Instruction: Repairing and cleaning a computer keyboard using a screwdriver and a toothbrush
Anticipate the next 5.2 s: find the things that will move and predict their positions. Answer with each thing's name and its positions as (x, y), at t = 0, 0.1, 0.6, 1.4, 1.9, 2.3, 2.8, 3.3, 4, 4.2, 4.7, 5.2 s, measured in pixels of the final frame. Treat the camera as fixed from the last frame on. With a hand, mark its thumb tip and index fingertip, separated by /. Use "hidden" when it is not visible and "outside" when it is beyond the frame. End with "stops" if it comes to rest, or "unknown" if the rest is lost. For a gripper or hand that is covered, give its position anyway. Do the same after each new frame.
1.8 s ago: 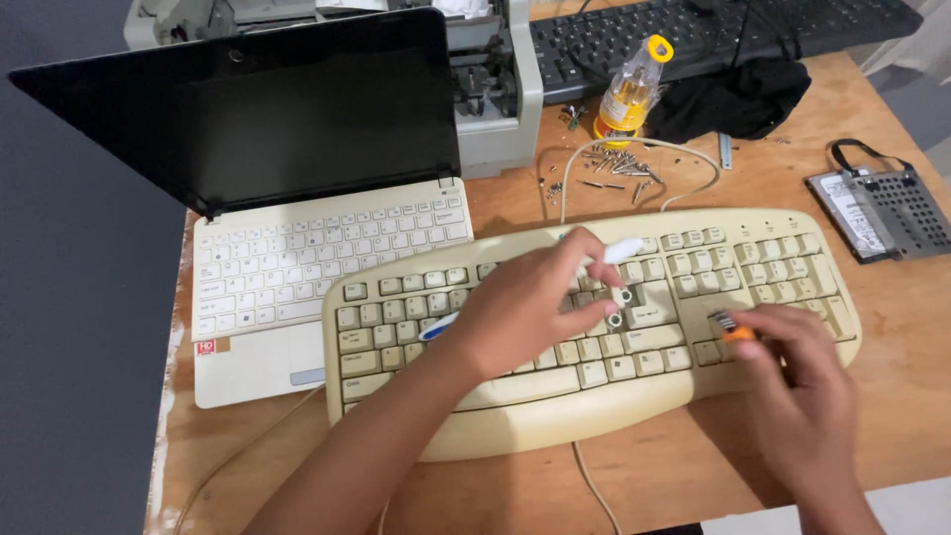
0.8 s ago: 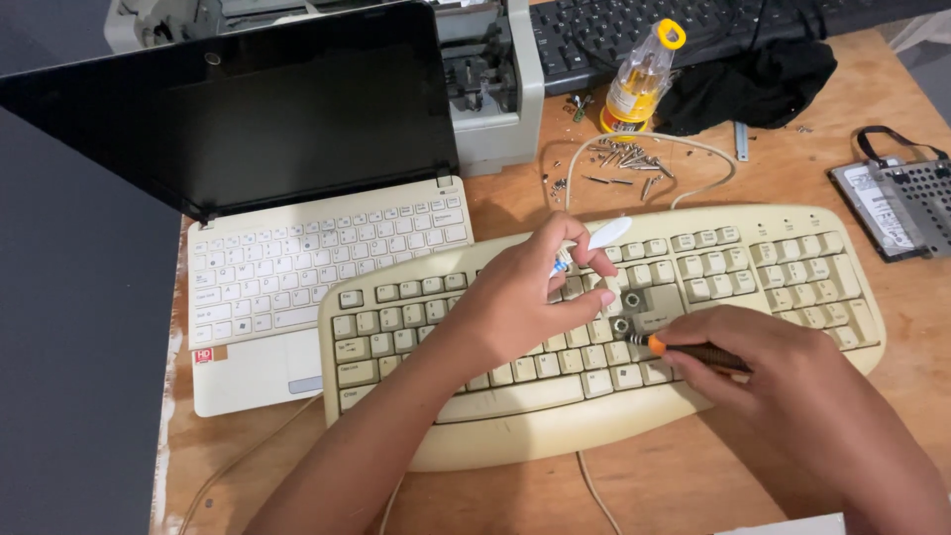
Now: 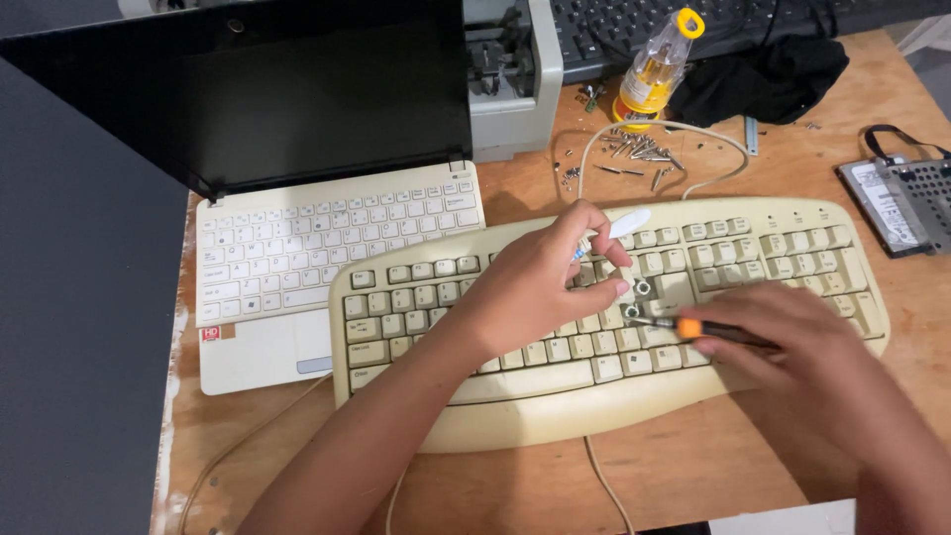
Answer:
orange and black screwdriver: (710, 330) (760, 314) (755, 331) (762, 328) (876, 384) (883, 384) (865, 382) (846, 384) (838, 372) (789, 334) (771, 320) (759, 319)
blue and white toothbrush: (572, 256) (573, 256) (543, 273) (544, 281) (561, 308) (571, 317) (605, 310) (572, 275) (615, 277) (580, 293) (583, 300) (586, 302)
left hand: (619, 289)/(594, 255) (620, 289)/(593, 256) (619, 292)/(601, 254) (615, 299)/(612, 268) (634, 317)/(631, 297) (640, 317)/(631, 297) (650, 323)/(641, 304) (609, 279)/(635, 272) (665, 308)/(649, 277) (665, 320)/(658, 278) (649, 306)/(649, 289) (653, 305)/(645, 291)
right hand: (703, 353)/(683, 315) (746, 338)/(735, 288) (745, 341)/(727, 314) (751, 337)/(735, 310) (865, 395)/(856, 351) (865, 397)/(864, 358) (840, 391)/(843, 356) (831, 389)/(831, 355) (821, 376)/(821, 347) (789, 349)/(780, 321) (768, 339)/(761, 315) (753, 333)/(761, 319)

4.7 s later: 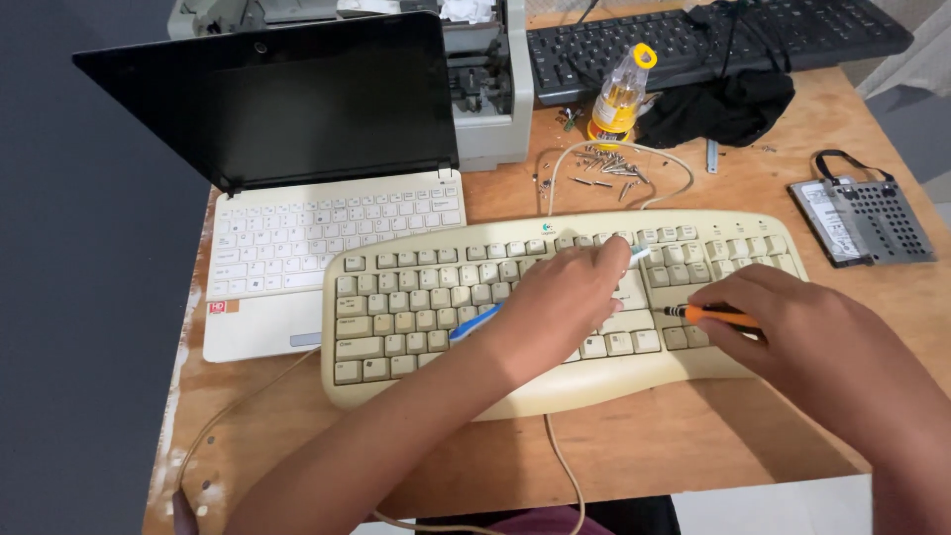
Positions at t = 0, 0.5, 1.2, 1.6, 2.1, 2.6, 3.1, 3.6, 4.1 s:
orange and black screwdriver: (710, 315) (699, 313) (715, 329) (709, 342) (701, 342) (699, 341) (701, 342) (719, 355) (788, 304)
blue and white toothbrush: (547, 293) (549, 295) (551, 299) (550, 300) (549, 296) (572, 279) (573, 276) (551, 282) (554, 286)
left hand: (606, 300)/(603, 284) (609, 300)/(599, 285) (611, 307)/(603, 281) (620, 315)/(600, 284) stops
right hand: (706, 331)/(703, 311) (692, 324)/(702, 314) (703, 343)/(700, 316) (704, 352)/(693, 323) (705, 356)/(696, 330) (705, 357)/(692, 329) (705, 357)/(692, 327) (713, 357)/(720, 342) (765, 303)/(844, 266)

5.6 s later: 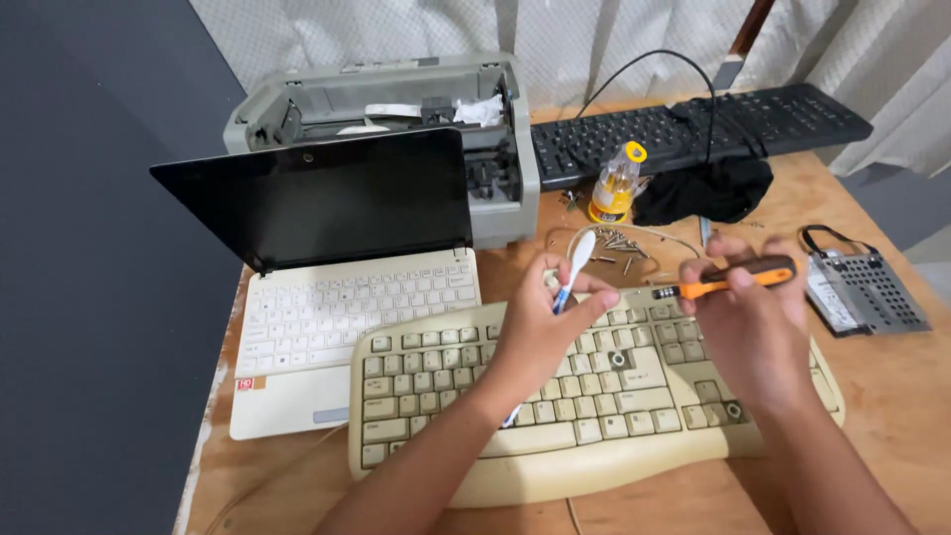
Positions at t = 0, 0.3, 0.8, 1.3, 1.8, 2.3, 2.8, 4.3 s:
orange and black screwdriver: (725, 281) (698, 289) (699, 285) (689, 302) (699, 310) (681, 321) (658, 338) (638, 369)
blue and white toothbrush: (554, 315) (564, 314) (558, 318) (576, 321) (594, 324) (598, 326) (560, 283) (525, 325)
beige keycap: (551, 279) (561, 285) (556, 285) (641, 320) (634, 302) (635, 308) hidden hidden
left hand: (612, 296)/(571, 287) (620, 304)/(575, 294) (611, 295)/(569, 291) (635, 340)/(651, 312) (634, 319)/(639, 292) (632, 325)/(646, 293) (602, 301)/(601, 259) (585, 324)/(587, 288)
right hand: (734, 278)/(764, 257) (708, 287)/(740, 265) (696, 288)/(724, 267) (641, 323)/(659, 305) (655, 314)/(657, 302) (655, 323)/(640, 298) (636, 357)/(626, 342) (636, 382)/(627, 367)

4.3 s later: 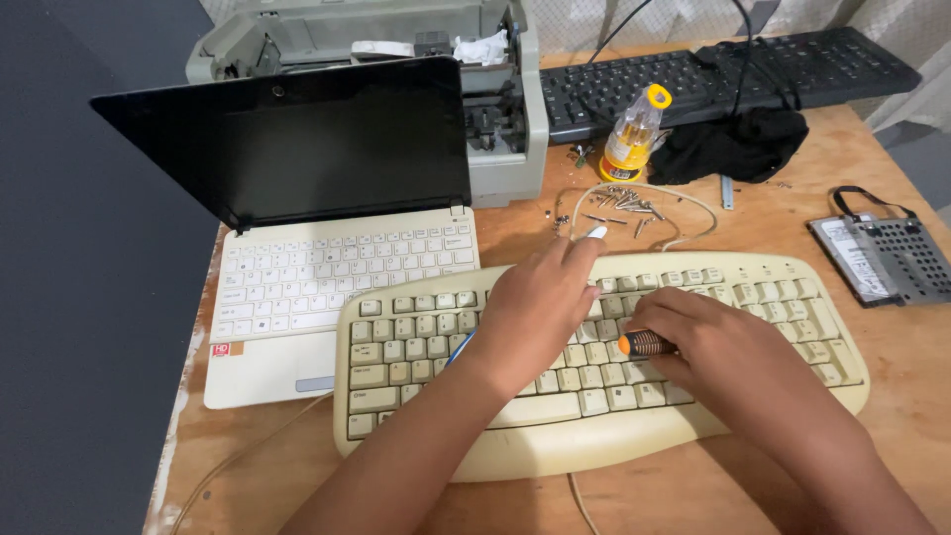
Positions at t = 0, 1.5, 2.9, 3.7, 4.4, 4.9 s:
orange and black screwdriver: (648, 343) (682, 342) (667, 351) (664, 351) (606, 312) (724, 291)
blue and white toothbrush: (526, 294) (507, 316) (515, 318) (525, 291) (540, 309) (657, 219)
beige keycap: (587, 331) (587, 331) (586, 330) (566, 304) (558, 236) (526, 209)
left hand: (592, 294)/(595, 254) (583, 336)/(576, 324) (593, 333)/(578, 322) (579, 301)/(575, 301) (554, 238)/(567, 235) (521, 213)/(532, 206)
right hand: (646, 357)/(636, 341) (664, 370)/(668, 334) (660, 361)/(653, 342) (655, 364)/(653, 341) (572, 343)/(590, 308) (682, 284)/(693, 251)

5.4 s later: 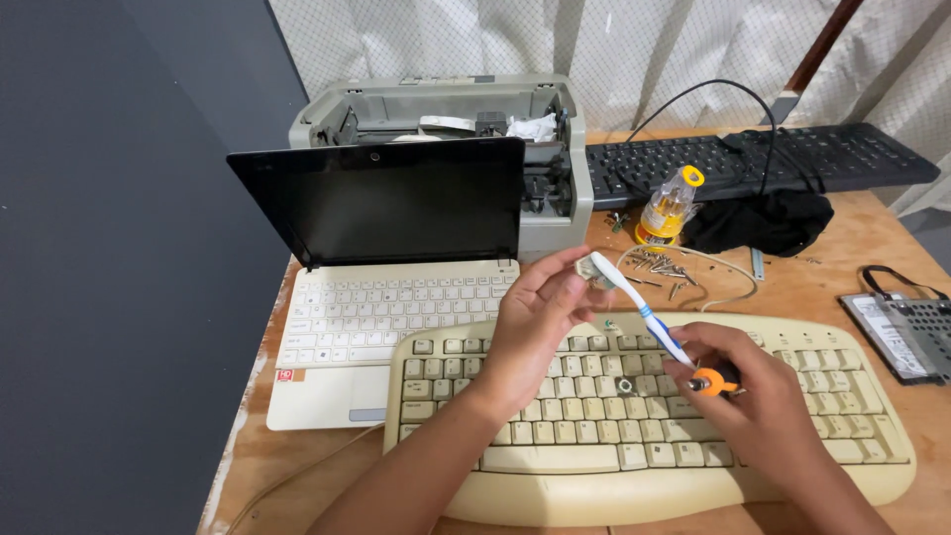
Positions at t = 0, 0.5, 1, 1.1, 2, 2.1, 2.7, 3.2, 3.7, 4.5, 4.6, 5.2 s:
orange and black screwdriver: (713, 380) (709, 376) (707, 388) (702, 384) (713, 382) (713, 382) (726, 378) (717, 370) (693, 391) (734, 351) (725, 352) (719, 355)
blue and white toothbrush: (648, 315) (642, 314) (645, 319) (643, 315) (647, 313) (647, 311) (664, 305) (656, 302) (634, 320) (672, 285) (667, 306) (660, 318)
beige keycap: (588, 267) (593, 277) (585, 275) (594, 281) (586, 272) (588, 272) (581, 268) (580, 267) (575, 281) (571, 266) (573, 270) (623, 376)
left hand: (583, 284)/(588, 251) (593, 297)/(591, 270) (586, 294)/(582, 277) (598, 303)/(582, 284) (586, 293)/(586, 258) (587, 293)/(586, 259) (584, 286)/(579, 255) (585, 287)/(582, 264) (572, 278)/(578, 273) (560, 271)/(571, 264) (567, 281)/(571, 268) (627, 385)/(623, 373)
right hand: (681, 381)/(678, 339) (667, 379)/(671, 339) (682, 386)/(678, 343) (675, 381)/(675, 341) (686, 381)/(682, 338) (687, 381)/(681, 339) (698, 373)/(701, 332) (695, 370)/(693, 325) (675, 393)/(668, 344) (710, 360)/(708, 317) (726, 375)/(704, 328) (715, 375)/(692, 340)

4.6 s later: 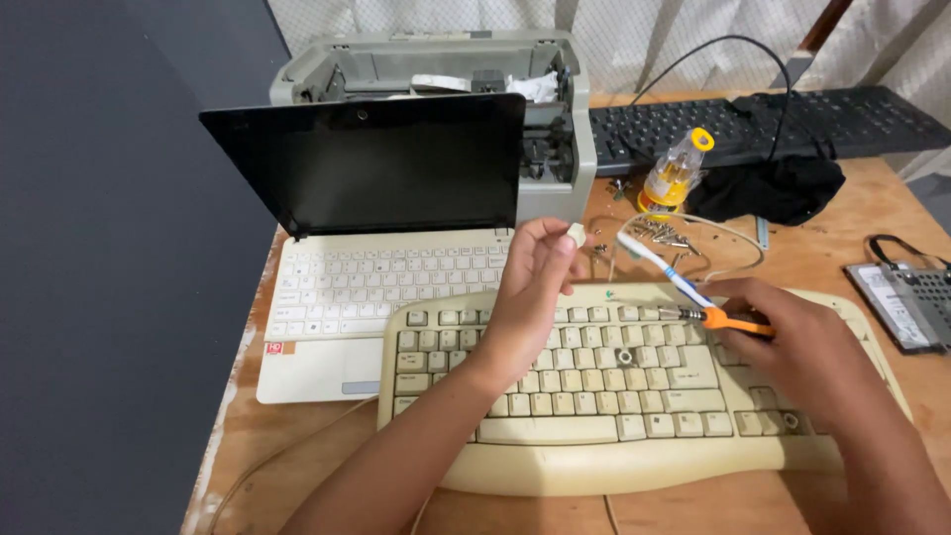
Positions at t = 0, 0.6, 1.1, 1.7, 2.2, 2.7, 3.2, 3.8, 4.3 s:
orange and black screwdriver: (728, 320) (723, 322) (721, 321) (721, 322) (720, 321) (721, 321) (746, 336) (676, 351) (643, 346)
blue and white toothbrush: (670, 273) (663, 285) (661, 285) (662, 285) (662, 284) (662, 285) (687, 308) (670, 315) hidden
beige keycap: (575, 235) (624, 344) (624, 349) (624, 348) (625, 350) (624, 351) (623, 352) hidden hidden
left hand: (569, 246)/(573, 233) (628, 354)/(624, 342) (627, 350)/(609, 338) (624, 353)/(605, 350) (624, 352)/(612, 342) (579, 352)/(604, 367) (602, 361)/(612, 345) (598, 358)/(603, 344) (596, 360)/(602, 346)
right hand: (729, 342)/(708, 295) (718, 342)/(695, 307) (716, 340)/(693, 307) (715, 341)/(694, 307) (711, 341)/(692, 306) (714, 339)/(691, 305) (736, 358)/(724, 331) (681, 367)/(674, 349) (646, 342)/(662, 349)

